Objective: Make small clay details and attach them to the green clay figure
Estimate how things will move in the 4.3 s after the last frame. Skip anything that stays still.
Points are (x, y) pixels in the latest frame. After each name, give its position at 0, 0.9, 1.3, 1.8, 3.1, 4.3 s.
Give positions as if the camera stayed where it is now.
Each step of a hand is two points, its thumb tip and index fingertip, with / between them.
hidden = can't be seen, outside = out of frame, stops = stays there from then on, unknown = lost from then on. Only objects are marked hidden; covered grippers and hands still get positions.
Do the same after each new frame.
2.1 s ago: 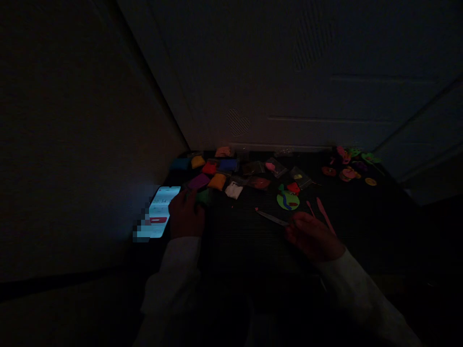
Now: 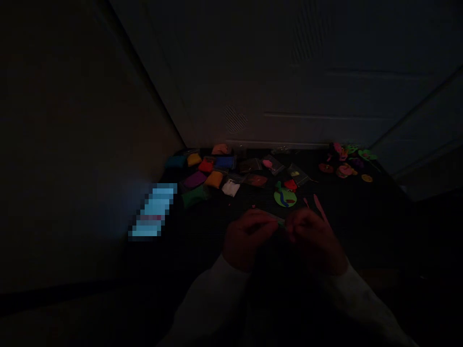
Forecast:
small piece of green clay: (281, 222) hidden hidden hidden (283, 138) hidden
left hand: (276, 226)/(277, 226) (260, 221)/(257, 214) (247, 208)/(250, 207) (256, 214)/(256, 214) (278, 129)/(268, 108) unknown
right hand: (296, 229)/(297, 226) (287, 223)/(287, 222) (277, 219)/(276, 219) (280, 222)/(277, 218) (290, 148)/(290, 119) (263, 236)/(266, 230)

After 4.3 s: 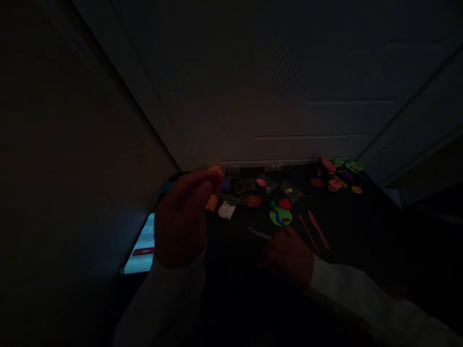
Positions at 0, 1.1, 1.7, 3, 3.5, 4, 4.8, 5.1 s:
right hand: (261, 262)/(263, 255) (294, 267)/(286, 260) (304, 271)/(295, 262) (264, 271)/(262, 262) (268, 276)/(261, 259) (268, 296)/(257, 262) (265, 296)/(255, 261) (264, 294)/(254, 259)

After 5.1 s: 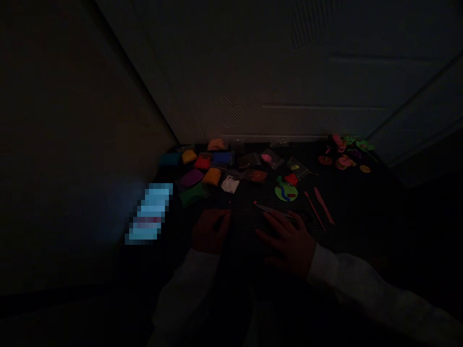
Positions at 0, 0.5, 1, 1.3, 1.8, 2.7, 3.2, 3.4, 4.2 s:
right hand: (268, 261)/(259, 231) (268, 262)/(258, 230) (269, 259)/(260, 228) (268, 258)/(259, 228) (267, 260)/(258, 229) (267, 260)/(258, 228) (263, 259)/(256, 227) (267, 257)/(258, 224) (264, 235)/(264, 230)

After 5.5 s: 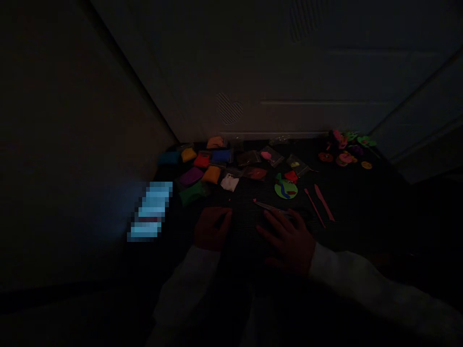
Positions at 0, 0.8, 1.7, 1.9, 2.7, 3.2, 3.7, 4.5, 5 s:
pink plastic clay knife: (323, 202) (323, 202) (323, 200) (324, 199) (305, 213) (305, 220) (276, 231) stops
left hand: (229, 215)/(230, 211) (233, 218)/(234, 212) (261, 225)/(261, 223) (263, 228)/(263, 227) (266, 233)/(265, 227) (266, 234)/(266, 232) stops
right hand: (267, 261)/(259, 227) (271, 251)/(264, 219) (325, 203)/(326, 205) (327, 203)/(330, 207) (304, 222)/(300, 213) (312, 232)/(300, 214) (285, 241)/(280, 236) (285, 245)/(283, 242) (284, 245)/(284, 244)

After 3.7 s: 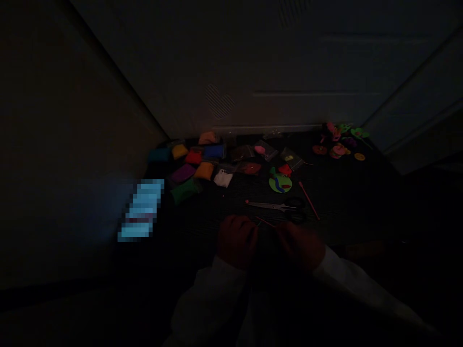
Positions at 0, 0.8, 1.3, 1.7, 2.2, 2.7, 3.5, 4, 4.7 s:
pink plastic clay knife: (271, 225) (270, 227) (271, 227) (276, 226) (276, 222) (278, 228) (328, 189) (329, 189) (333, 193)
left hand: (256, 229)/(256, 228) (257, 229)/(257, 227) (257, 229)/(258, 226) (242, 222)/(241, 219) (243, 217)/(244, 211) (261, 227)/(262, 223) (273, 230)/(274, 227) (266, 227)/(270, 222) (235, 219)/(237, 213)
right hand: (280, 235)/(275, 230) (280, 238)/(279, 236) (279, 239)/(279, 238) (285, 238)/(279, 231) (289, 231)/(280, 222) (291, 235)/(281, 227) (333, 198)/(332, 189) (334, 198)/(332, 190) (278, 241)/(269, 223)

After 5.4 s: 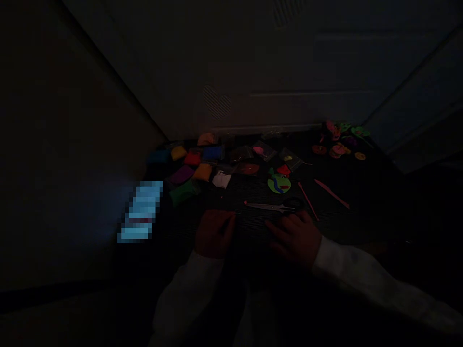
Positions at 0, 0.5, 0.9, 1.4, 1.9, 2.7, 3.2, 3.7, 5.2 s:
left hand: (234, 220)/(235, 215) (234, 221)/(235, 215) (233, 221)/(234, 215) (234, 221)/(235, 215) (233, 221)/(235, 215) (233, 221)/(235, 215) (234, 221)/(235, 215) (233, 220)/(235, 214) (247, 226)/(249, 219)
right hand: (273, 249)/(265, 226) (279, 244)/(269, 223) (274, 251)/(264, 226) (273, 250)/(266, 223) (278, 244)/(270, 219) (277, 245)/(268, 225) (279, 247)/(269, 226) (281, 247)/(271, 227) (274, 227)/(270, 224)

